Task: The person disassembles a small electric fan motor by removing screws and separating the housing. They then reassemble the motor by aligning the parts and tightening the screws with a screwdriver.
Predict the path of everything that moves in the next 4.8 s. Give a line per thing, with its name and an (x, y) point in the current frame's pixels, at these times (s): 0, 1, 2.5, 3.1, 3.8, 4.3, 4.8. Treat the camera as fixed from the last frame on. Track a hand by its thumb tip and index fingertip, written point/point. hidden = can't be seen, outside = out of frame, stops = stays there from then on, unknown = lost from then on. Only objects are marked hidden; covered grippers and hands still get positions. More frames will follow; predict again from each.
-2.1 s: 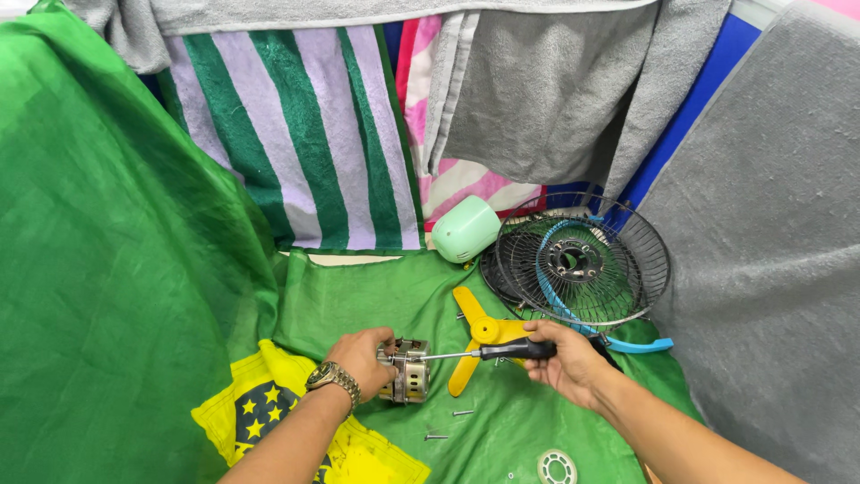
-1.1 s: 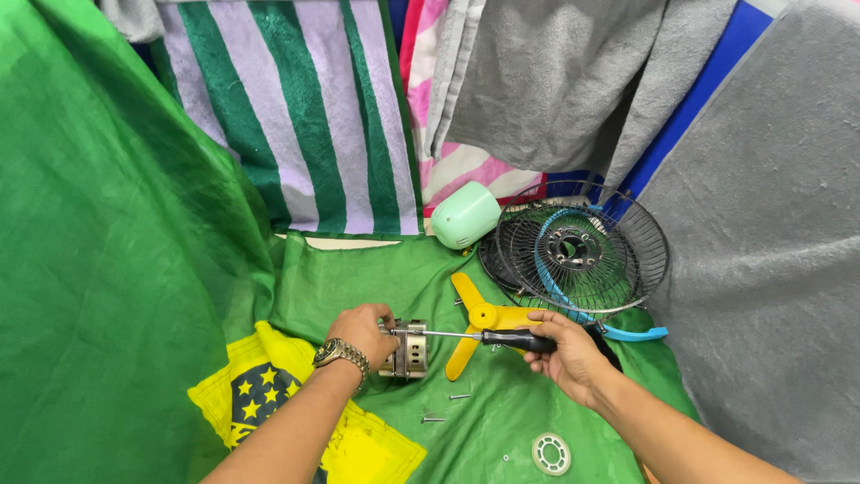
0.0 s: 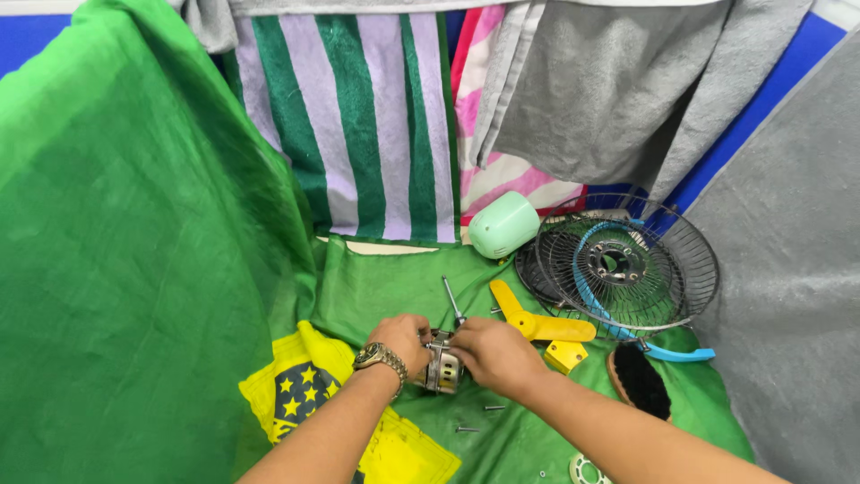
metal fan motor: (441, 364) (489, 357) (482, 344) (500, 330) stops
long silver screw: (438, 347) (522, 395) (528, 356) (513, 318) (514, 307) (517, 313) (529, 317)
left hand: (428, 354)/(426, 339) (439, 327)/(428, 325) (441, 318)/(430, 322) (480, 319)/(474, 305) (504, 298)/(501, 301) (507, 309)/(504, 314) (517, 313)/(516, 311)
right hand: (455, 357)/(455, 350) (537, 405)/(539, 394) (535, 365)/(536, 355) (521, 321)/(518, 318) (523, 311)/(520, 307) (525, 312)/(521, 313) (541, 307)/(535, 310)

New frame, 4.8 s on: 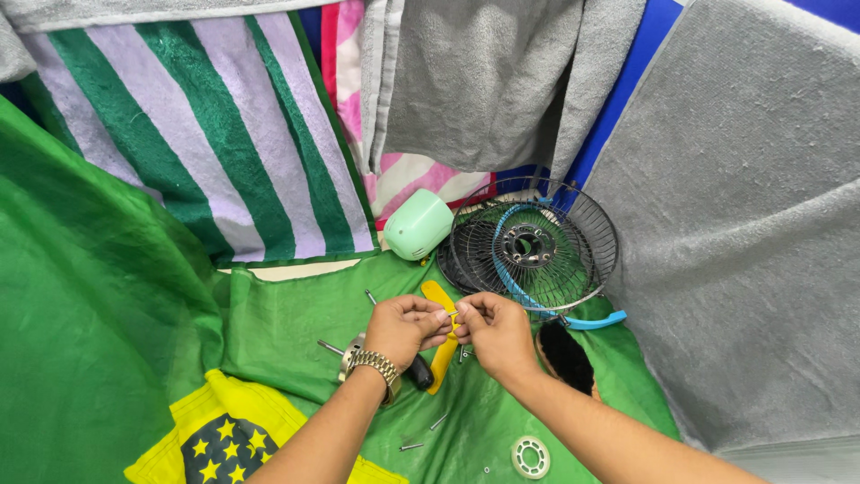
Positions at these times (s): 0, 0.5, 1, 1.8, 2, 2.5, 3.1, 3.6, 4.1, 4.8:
metal fan motor: (368, 363) (368, 363) (368, 363) (368, 363) (368, 363) (368, 363) (368, 363) (368, 363) (370, 370) (326, 390)
long silver screw: (451, 316) (451, 316) (445, 314) (438, 321) (439, 319) (446, 326) (442, 332) (469, 339) hidden hidden
left hand: (439, 314)/(439, 312) (437, 315)/(438, 312) (433, 310)/(434, 310) (430, 315)/(432, 315) (429, 316)/(431, 315) (434, 322)/(436, 322) (439, 330)/(439, 329) (406, 325)/(399, 309) (392, 383)/(358, 321) (388, 332)/(365, 297)
right hand: (461, 305)/(456, 309) (460, 305)/(455, 307) (453, 311)/(449, 308) (446, 312)/(451, 342) (446, 315)/(453, 340) (450, 310)/(458, 342) (447, 330)/(454, 353) (480, 333)/(486, 360) (484, 350)/(488, 347) (409, 366)/(418, 306)

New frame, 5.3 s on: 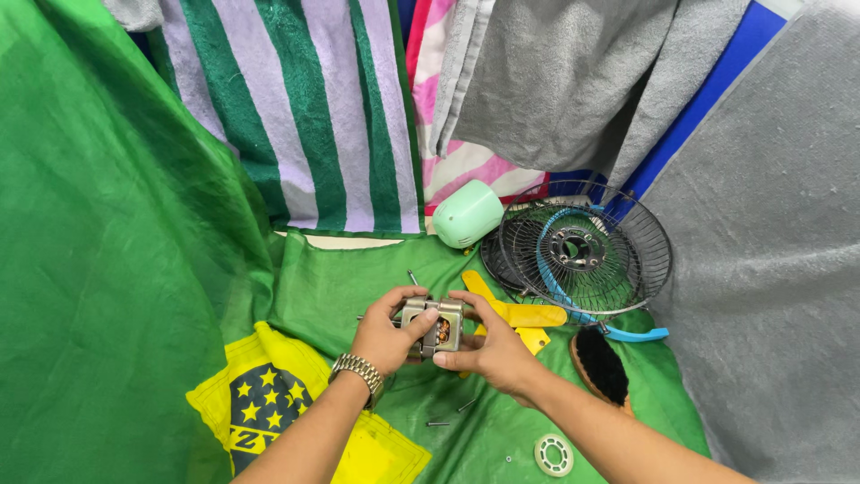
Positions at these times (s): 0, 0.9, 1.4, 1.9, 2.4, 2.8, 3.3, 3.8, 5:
metal fan motor: (431, 328) (447, 341) (433, 349) (428, 359) (437, 368) (438, 365) (436, 365) (442, 371) (450, 357)
left hand: (436, 312)/(428, 292) (453, 327)/(430, 319) (446, 355)/(424, 319) (423, 380)/(426, 328) (422, 404)/(427, 328) (434, 404)/(427, 337) (421, 400)/(428, 333) (420, 407)/(426, 335) (433, 396)/(430, 335)
right hand: (436, 356)/(449, 291) (439, 371)/(450, 314) (428, 401)/(433, 320) (434, 398)/(428, 335) (449, 404)/(442, 337) (447, 406)/(443, 338) (442, 408)/(443, 339) (458, 422)/(455, 340) (439, 401)/(448, 326)

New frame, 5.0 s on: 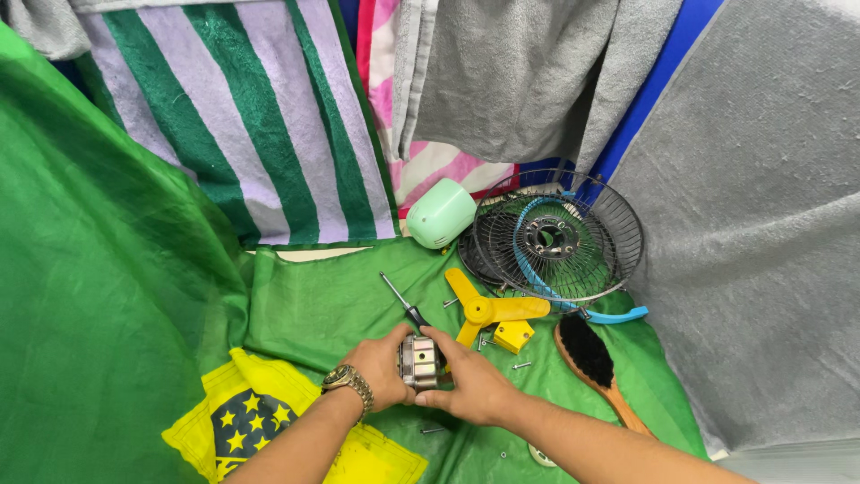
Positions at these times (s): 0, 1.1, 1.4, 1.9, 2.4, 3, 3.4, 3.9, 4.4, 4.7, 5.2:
metal fan motor: (419, 362) (401, 357) (400, 358) (427, 334) (419, 350) (427, 347) (410, 337) (378, 343) (383, 354) (381, 362) (386, 371)
black-handled screwdriver: (413, 313) (413, 313) (413, 313) (413, 313) (413, 313) (413, 313) (413, 313) (413, 313) (413, 313) (413, 311) (465, 305)
left hand: (414, 400)/(408, 339) (409, 374)/(390, 318) (418, 371)/(381, 328) (450, 359)/(423, 302) (428, 339)/(420, 315) (434, 353)/(427, 313) (411, 335)/(398, 309) (369, 325)/(365, 315) (373, 343)/(367, 319) (376, 355)/(369, 328) (380, 358)/(372, 342)
right hand: (421, 405)/(424, 328) (443, 402)/(441, 351) (434, 398)/(436, 346) (448, 313)/(435, 321) (431, 328)/(430, 323) (444, 322)/(436, 322) (461, 314)/(455, 316) (471, 359)/(474, 328) (431, 379)/(411, 342) (436, 343)/(440, 325) (513, 303)/(505, 312)

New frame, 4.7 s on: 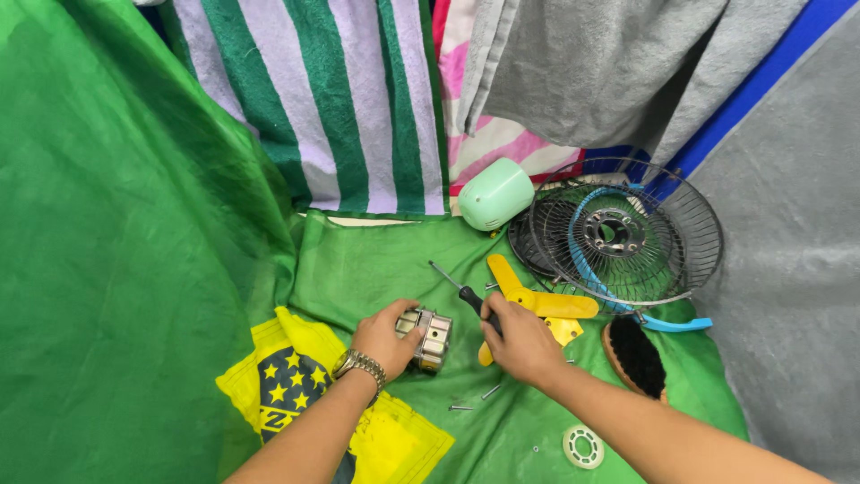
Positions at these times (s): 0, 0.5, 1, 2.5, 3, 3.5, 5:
metal fan motor: (425, 339) (428, 348) (439, 345) stops
black-handled screwdriver: (466, 293) (520, 293) (506, 314) (514, 318) (524, 331) stops
left hand: (420, 331)/(415, 304) (424, 335)/(417, 317) (429, 330)/(424, 310) (438, 335)/(431, 317) stops
right hand: (482, 327)/(488, 310) (569, 297)/(559, 305) (553, 310)/(548, 317) (561, 320)/(554, 324) (572, 322)/(566, 328) (566, 324)/(560, 330) (563, 332)/(556, 336)

